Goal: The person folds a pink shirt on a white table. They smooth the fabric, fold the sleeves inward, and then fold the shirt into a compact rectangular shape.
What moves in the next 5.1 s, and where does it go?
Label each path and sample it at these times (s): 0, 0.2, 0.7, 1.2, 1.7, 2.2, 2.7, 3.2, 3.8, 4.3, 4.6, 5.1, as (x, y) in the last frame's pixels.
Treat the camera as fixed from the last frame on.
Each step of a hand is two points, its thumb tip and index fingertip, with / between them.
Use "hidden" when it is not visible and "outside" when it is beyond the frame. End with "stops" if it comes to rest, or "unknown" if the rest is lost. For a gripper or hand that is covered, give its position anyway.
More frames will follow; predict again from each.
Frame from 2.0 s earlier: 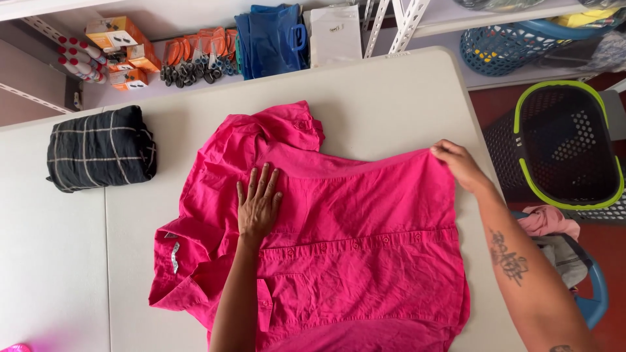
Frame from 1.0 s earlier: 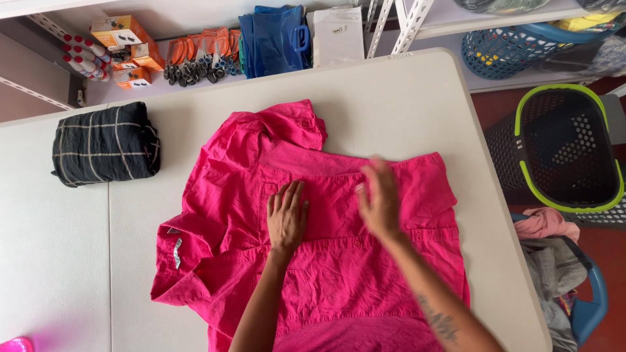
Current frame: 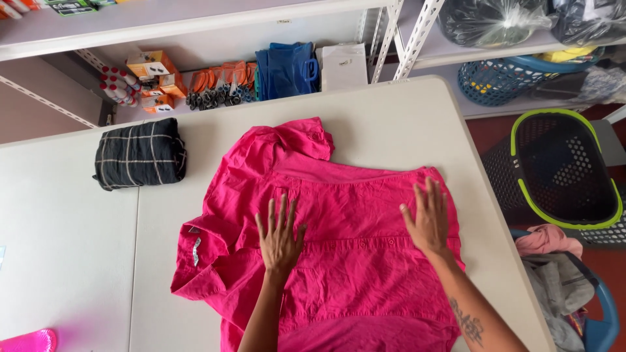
pink button-up shirt: (321, 246) (321, 246) (321, 246) (321, 246) (319, 243) (308, 240) (302, 260) (324, 249) (328, 245) (327, 246) (326, 244) (314, 274)
left hand: (305, 222)/(295, 198) (283, 239)/(272, 218) (280, 242)/(264, 219) (279, 242)/(264, 219) (277, 240)/(263, 218) (277, 239)/(264, 217) (278, 226)/(244, 210) (234, 124)/(242, 113) (215, 123)/(223, 124) (213, 124)/(219, 127) (202, 116)/(208, 123) (155, 233)/(168, 214)
right hand: (401, 204)/(415, 184) (391, 228)/(397, 203) (396, 231)/(404, 204) (395, 220)/(403, 203) (319, 133)/(338, 120) (318, 55)/(318, 47) (284, 125)/(276, 113) (398, 137)/(391, 122) (429, 176)/(434, 174) (423, 166)/(419, 161) (424, 169)/(423, 158) (455, 205)/(457, 202)

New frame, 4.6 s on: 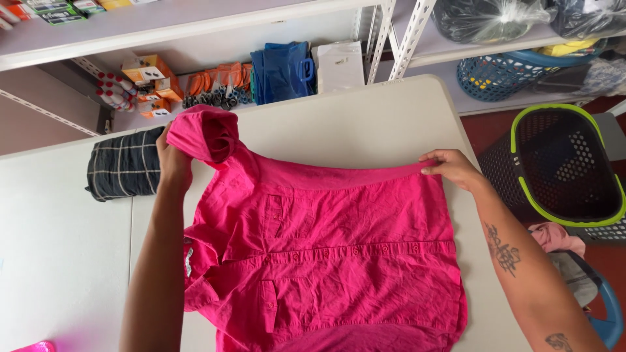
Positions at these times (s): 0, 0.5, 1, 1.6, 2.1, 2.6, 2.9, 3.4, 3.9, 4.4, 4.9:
pink button-up shirt: (319, 250) (304, 284) (306, 308) (306, 297) (313, 288) (309, 286) (314, 286) (317, 286) (306, 279) (308, 282) (309, 284)
left hand: (188, 127)/(194, 133) (138, 250)/(151, 230) outside (224, 340)/(230, 321) (198, 255)/(200, 255) (186, 246)/(187, 253) (189, 233)/(188, 239) (194, 227)/(193, 230) (218, 251)/(196, 261) (229, 287)/(224, 294) (246, 294)/(247, 281)
right hand: (418, 172)/(418, 160) (448, 210)/(450, 207) (456, 284)/(451, 280) (435, 276)/(434, 274) (423, 244)/(427, 241) (444, 230)/(445, 237) (427, 216)/(432, 220) (433, 203)/(433, 205) (441, 246)/(440, 247) (435, 274)/(438, 272) (431, 252)/(428, 248)

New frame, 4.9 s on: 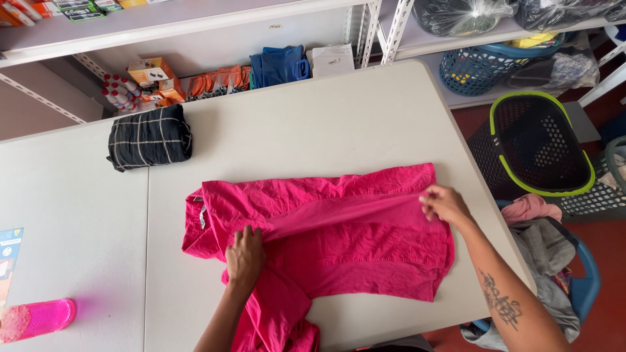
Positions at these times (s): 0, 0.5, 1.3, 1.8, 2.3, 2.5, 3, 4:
left hand: (257, 249)/(257, 237) (263, 283)/(263, 266) (211, 196)/(210, 202) (263, 200)/(265, 194) (282, 211)/(268, 188) (270, 215)/(251, 192) (270, 190)/(251, 172) (274, 178)/(260, 159)
right hand: (423, 200)/(420, 198) (431, 260)/(430, 254) (430, 177)/(437, 181) (389, 173)/(400, 159) (356, 200)/(364, 176) (393, 201)/(404, 175) (391, 172)/(397, 149) (362, 167)/(369, 142)

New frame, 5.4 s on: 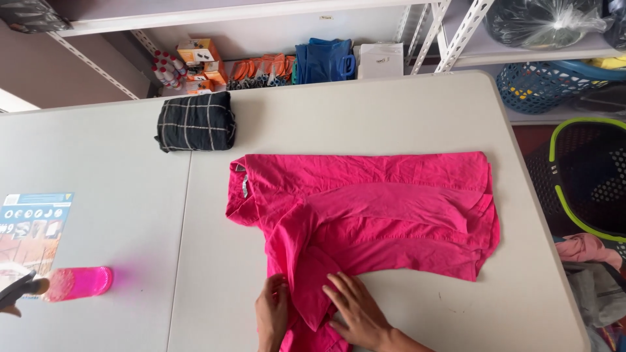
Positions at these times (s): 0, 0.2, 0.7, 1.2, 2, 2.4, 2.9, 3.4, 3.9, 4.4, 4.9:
pink button-up shirt: (352, 217) (355, 219) (353, 223) (352, 224) (352, 224) (350, 230) (348, 225) (354, 211) (351, 220) stops
left hand: (282, 287)/(285, 277) (282, 290)/(289, 283) (317, 280)/(302, 272) (295, 266)/(300, 264) (292, 303)/(292, 292) (314, 299)/(303, 289) (293, 239)/(279, 209) (291, 182)/(291, 184) (327, 200)/(330, 194) (341, 202)/(332, 182) (341, 203)/(333, 182)
right hand: (324, 321)/(323, 287) (322, 301)/(316, 299) (329, 255)/(337, 255) (310, 265)/(310, 255) (314, 300)/(302, 282) (307, 304)/(296, 292) (316, 213)/(313, 179) (373, 157)/(373, 158) (371, 178)/(379, 179) (362, 178)/(362, 178) (383, 175)/(385, 176)

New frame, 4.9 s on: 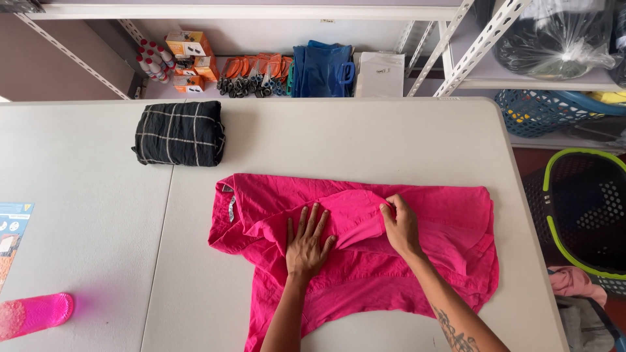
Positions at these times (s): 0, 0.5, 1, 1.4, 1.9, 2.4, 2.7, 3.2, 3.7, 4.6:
left hand: (336, 236)/(328, 211) (336, 235)/(329, 211) (335, 235)/(329, 211) (347, 207)/(352, 192) (377, 197)/(372, 202) (382, 198)/(376, 205) (365, 213)/(362, 203) (370, 208)/(371, 203) (380, 208)/(384, 205) (384, 201)/(384, 185)
right hand: (381, 207)/(384, 207) (378, 204)/(382, 207) (388, 206)/(390, 202) (375, 222)/(380, 218) (379, 221)/(377, 225) (365, 239)/(363, 216) (377, 226)/(378, 221) (387, 226)/(394, 208) (384, 223)/(385, 219) (381, 226)/(377, 212)

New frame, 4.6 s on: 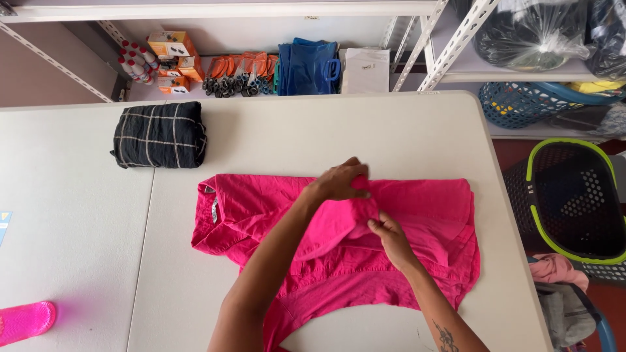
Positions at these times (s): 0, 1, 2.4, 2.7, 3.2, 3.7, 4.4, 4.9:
left hand: (368, 196)/(368, 180) (299, 220)/(292, 204) (333, 228)/(331, 199) (331, 232)/(322, 195) (308, 230)/(287, 196) (312, 240)/(305, 214) (308, 236)/(305, 237) (310, 236)/(305, 226)
right hand: (366, 221)/(362, 207) (385, 212)/(388, 196) (351, 216)/(360, 188) (352, 217)/(361, 189) (364, 212)/(370, 186) (389, 221)/(400, 201) (371, 231)/(371, 224) (386, 206)/(367, 197)

